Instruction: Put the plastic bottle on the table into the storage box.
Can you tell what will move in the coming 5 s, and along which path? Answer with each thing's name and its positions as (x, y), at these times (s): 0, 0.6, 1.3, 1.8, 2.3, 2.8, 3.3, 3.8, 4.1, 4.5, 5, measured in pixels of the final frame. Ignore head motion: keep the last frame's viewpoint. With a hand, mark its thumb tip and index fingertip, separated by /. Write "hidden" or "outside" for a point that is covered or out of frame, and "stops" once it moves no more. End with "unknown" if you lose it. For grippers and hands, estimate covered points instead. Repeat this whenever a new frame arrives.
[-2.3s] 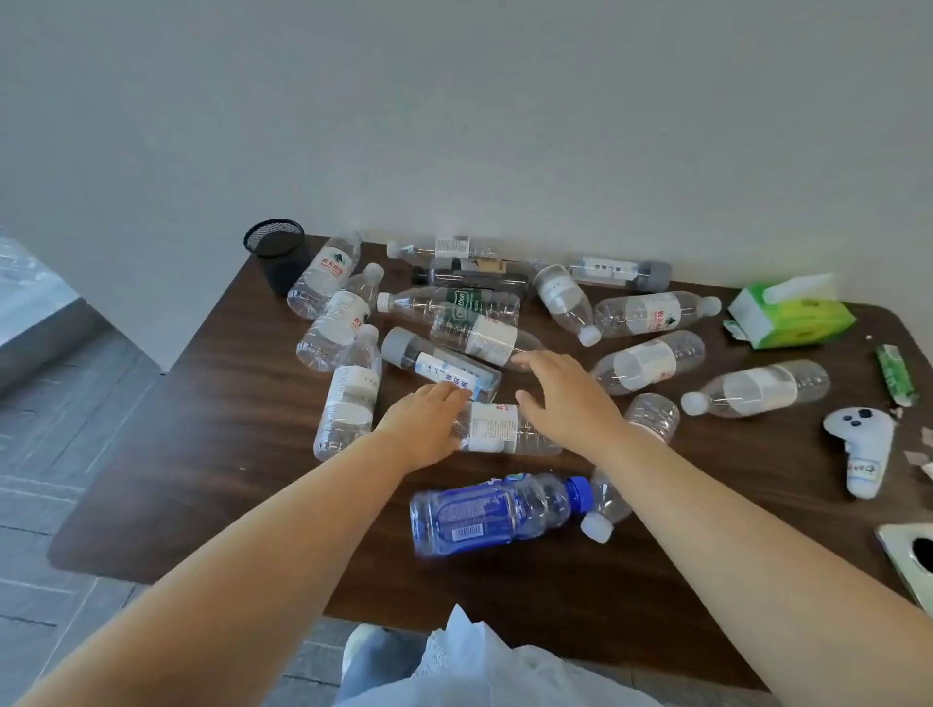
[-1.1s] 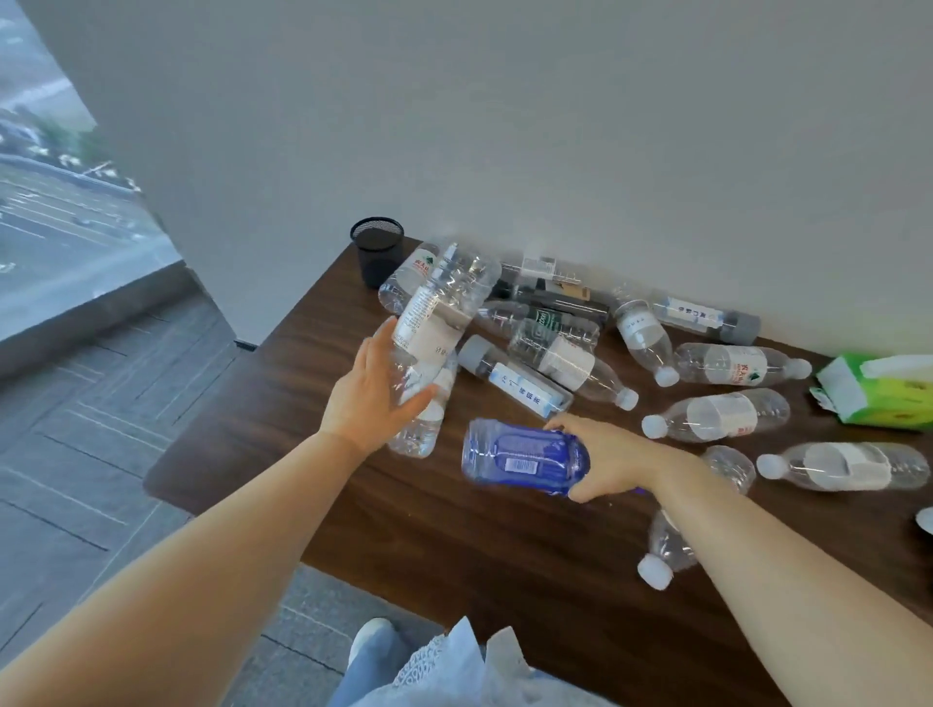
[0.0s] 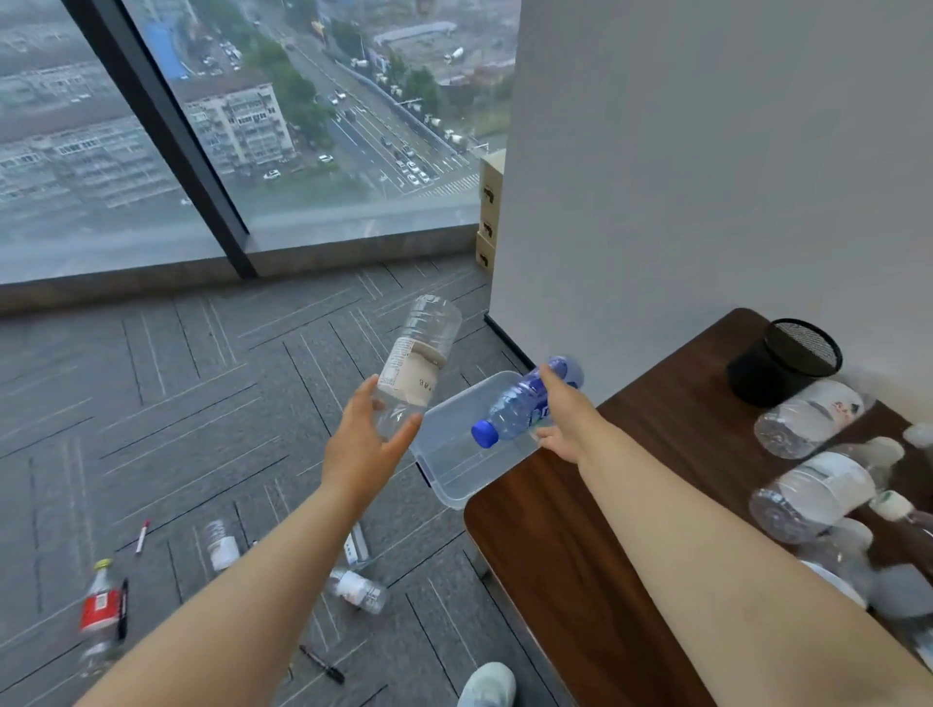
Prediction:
clear bottle with white label: (414, 367) (484, 391) hidden hidden hidden hidden hidden (459, 453) stops
blue-label bottle with blue cap: (526, 402) (487, 452) stops
clear bottle with white label: (835, 571) (835, 571) (835, 571) (835, 571) (818, 614) (871, 612) (710, 471) (517, 527) (423, 511) (418, 393) (435, 373)
cylindrical bottle with gray cap: (911, 612) (911, 612) (911, 612) (911, 612) (911, 612) (913, 659) (808, 538) (664, 549) (591, 513) (520, 412) (473, 475)
left hand: (419, 412)/(374, 372) (479, 404)/(440, 360) (503, 407)/(501, 418) (745, 500)/(736, 504) (864, 688)/(795, 561) outside/(846, 594) (707, 566)/(666, 471) (524, 586)/(469, 515) (443, 558)/(386, 507) (429, 425)/(393, 395) (441, 406)/(415, 377)
right hand: (535, 364)/(536, 390) (553, 376)/(546, 380) (590, 408)/(578, 410) (866, 533)/(845, 524) outside outside (819, 630)/(887, 590) (650, 620)/(695, 588) (581, 576)/(613, 537) (524, 404)/(523, 401) (486, 374)/(503, 362)

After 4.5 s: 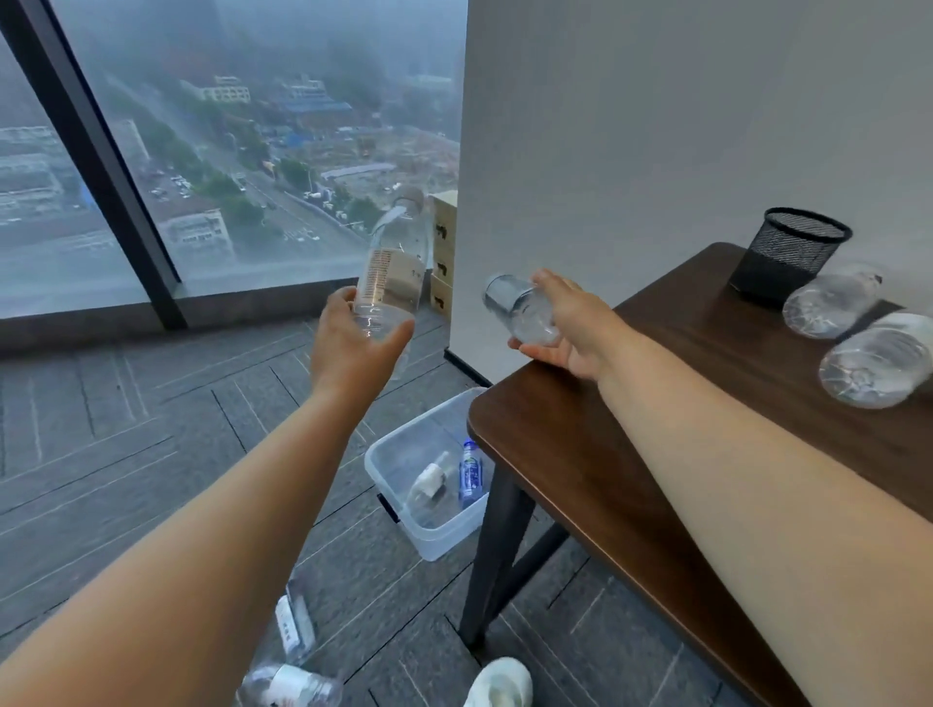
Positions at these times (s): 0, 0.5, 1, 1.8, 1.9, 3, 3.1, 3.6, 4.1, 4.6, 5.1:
clear bottle with white label: (394, 270) (409, 295) (420, 410) hidden hidden hidden hidden hidden hidden hidden hidden
cylindrical bottle with gray cap: (522, 309) (465, 424) hidden hidden hidden hidden hidden hidden hidden hidden hidden
clear bottle with white label: (882, 357) (882, 357) (882, 357) (882, 357) (882, 357) (893, 382) (871, 391) outside outside (555, 142) (355, 225)
clear bottle with red and white label: outside outside outside outside outside outside outside outside outside (618, 302) (478, 349)
left hand: (409, 315)/(359, 288) (418, 333)/(383, 310) (426, 329)/(386, 308) (542, 287)/(544, 294) (613, 298)/(616, 305) outside outside/(930, 349) outside outside (586, 252)/(526, 144) (361, 297)/(300, 223)
right hand: (531, 274)/(526, 283) (475, 273)/(489, 281) (484, 298)/(483, 293) (621, 303)/(602, 309) (697, 322)/(676, 326) outside outside outside outside (661, 271)/(626, 303) (490, 257)/(509, 294)

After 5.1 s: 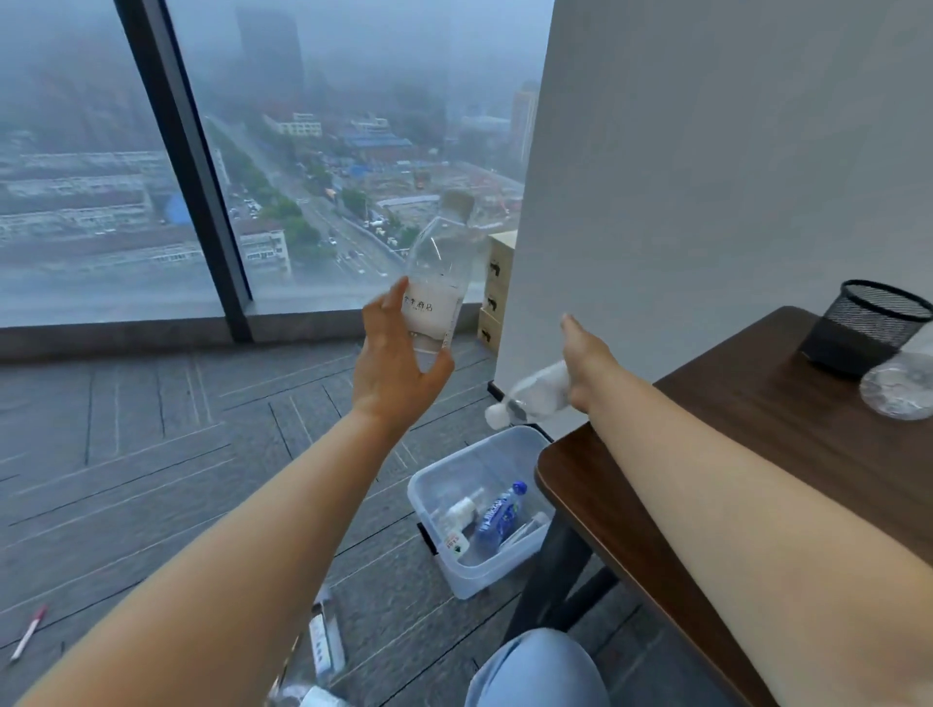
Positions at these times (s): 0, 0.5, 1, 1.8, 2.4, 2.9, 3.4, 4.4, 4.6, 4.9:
clear bottle with white label: (439, 277) (497, 375) hidden hidden hidden hidden hidden hidden hidden hidden
clear bottle with red and white label: (901, 383) (901, 383) (901, 383) (901, 383) (901, 383) outside outside (472, 237) (444, 268) (465, 361)
clear bottle with green label: outside outside outside outside outside outside outside (585, 333) (533, 382) (502, 469)
left hand: (445, 346)/(400, 278) (497, 413)/(477, 359) (478, 364)/(479, 369) (863, 402)/(862, 374) outside outside outside (461, 304)/(429, 251) (433, 325)/(406, 274) (454, 395)/(438, 348)
right hand: (561, 314)/(574, 347) (564, 339)/(553, 335) (576, 340)/(564, 337) outside outside outside outside (576, 296)/(555, 329) (544, 309)/(590, 345) (547, 340)/(573, 332)

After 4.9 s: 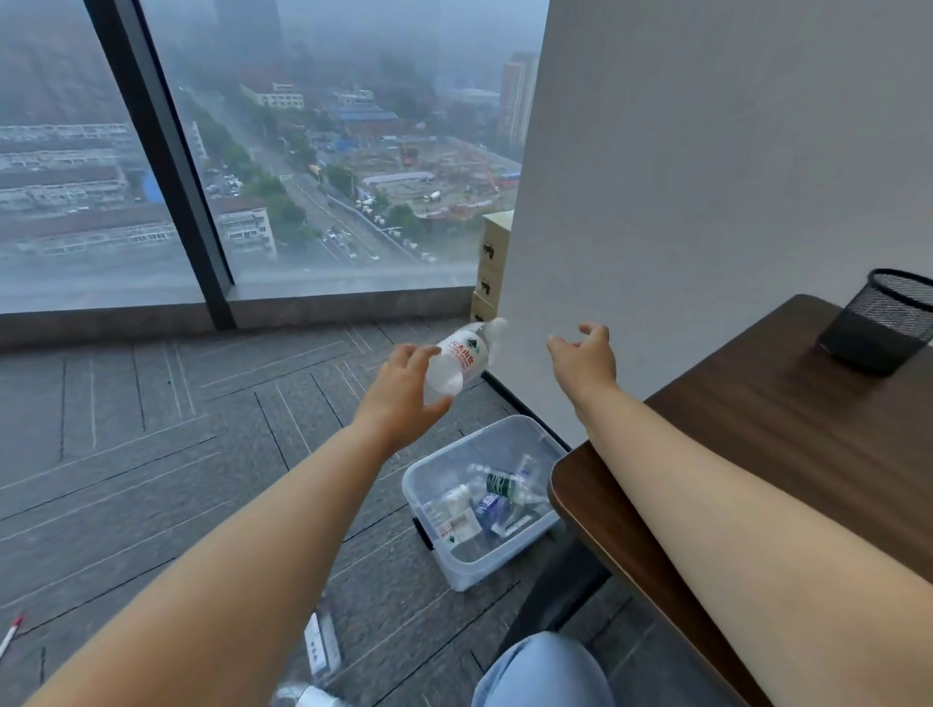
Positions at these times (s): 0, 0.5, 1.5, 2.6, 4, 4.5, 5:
clear bottle with red and white label: (464, 357) (500, 483) hidden hidden hidden hidden hidden
clear bottle with white label: hidden hidden hidden hidden hidden outside (624, 219)
clear bottle with white label: hidden hidden hidden hidden hidden outside (687, 334)
left hand: (452, 395)/(434, 343) (470, 419)/(446, 368) (795, 381)/(782, 382) unknown
right hand: (553, 335)/(579, 325) (546, 338)/(568, 319) (918, 409)/(889, 402) unknown

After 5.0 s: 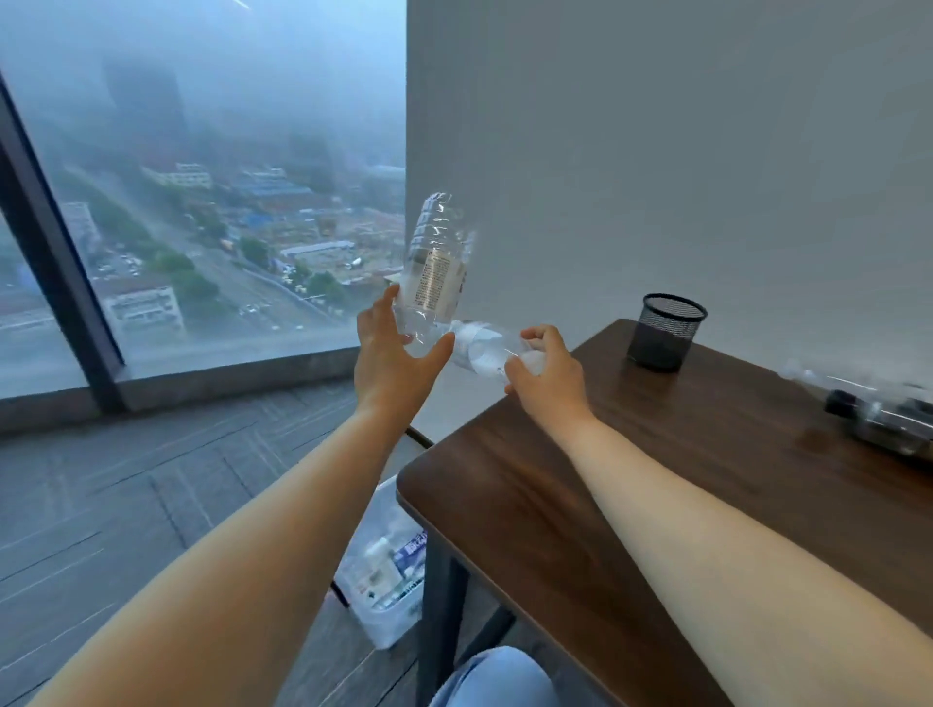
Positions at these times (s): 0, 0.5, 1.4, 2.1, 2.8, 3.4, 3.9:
clear bottle with white label: (434, 271) (327, 340) hidden hidden hidden hidden hidden
clear bottle with white label: (485, 350) (379, 498) hidden hidden hidden hidden hidden
left hand: (453, 331)/(394, 283) (336, 384)/(290, 349) (355, 404)/(360, 405) (535, 361)/(542, 365) outside outside outside
right hand: (506, 359)/(516, 336) (383, 395)/(413, 363) (409, 395)/(415, 384) (603, 370)/(590, 369) outside outside outside

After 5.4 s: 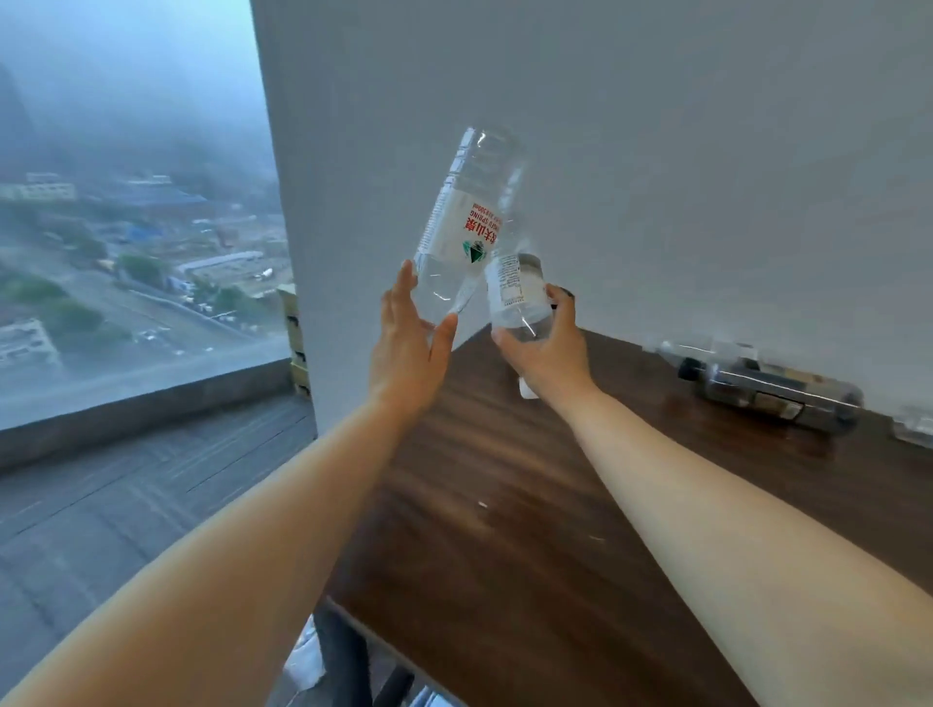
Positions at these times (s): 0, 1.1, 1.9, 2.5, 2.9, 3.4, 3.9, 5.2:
clear bottle with red and white label: (466, 226) (178, 433) hidden hidden hidden hidden hidden hidden
clear bottle with white label: (519, 296) (290, 526) hidden hidden hidden hidden hidden hidden
left hand: (452, 310)/(404, 257) (183, 480)/(152, 443) (201, 452)/(210, 449) (353, 368)/(365, 371) (590, 376)/(596, 378) (879, 439)/(887, 441) outside outside
right hand: (493, 329)/(540, 286) (242, 389)/(281, 366) (254, 373)/(270, 361) (422, 350)/(411, 355) (675, 373)/(664, 378) outside outside outside

